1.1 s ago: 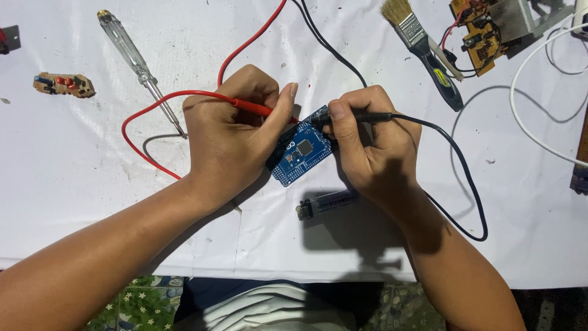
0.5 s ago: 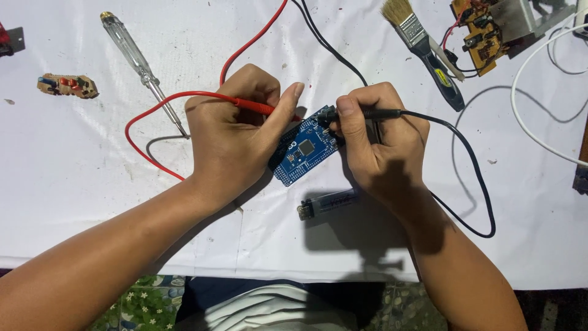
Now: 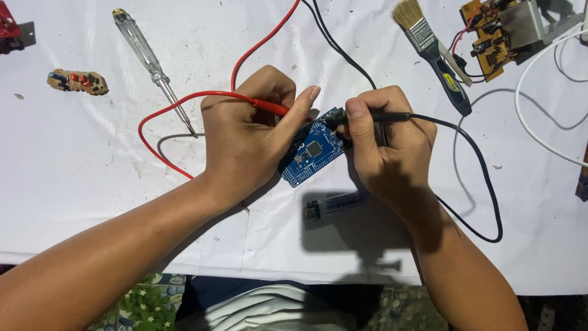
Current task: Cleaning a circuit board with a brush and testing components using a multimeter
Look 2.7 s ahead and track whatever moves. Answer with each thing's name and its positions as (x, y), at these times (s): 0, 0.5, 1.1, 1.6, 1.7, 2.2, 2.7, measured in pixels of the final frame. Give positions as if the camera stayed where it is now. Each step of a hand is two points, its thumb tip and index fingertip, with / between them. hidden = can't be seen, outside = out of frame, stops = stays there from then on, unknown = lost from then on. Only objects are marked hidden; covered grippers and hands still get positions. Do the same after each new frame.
black multimeter probe: (379, 117) (380, 118) (378, 118) (379, 117) (378, 117) (395, 113) (389, 114)
right hand: (355, 102)/(351, 113) (353, 106)/(349, 114) (352, 105)/(348, 115) (353, 103)/(350, 112) (352, 103)/(350, 112) (368, 97)/(364, 109) (364, 99)/(358, 111)

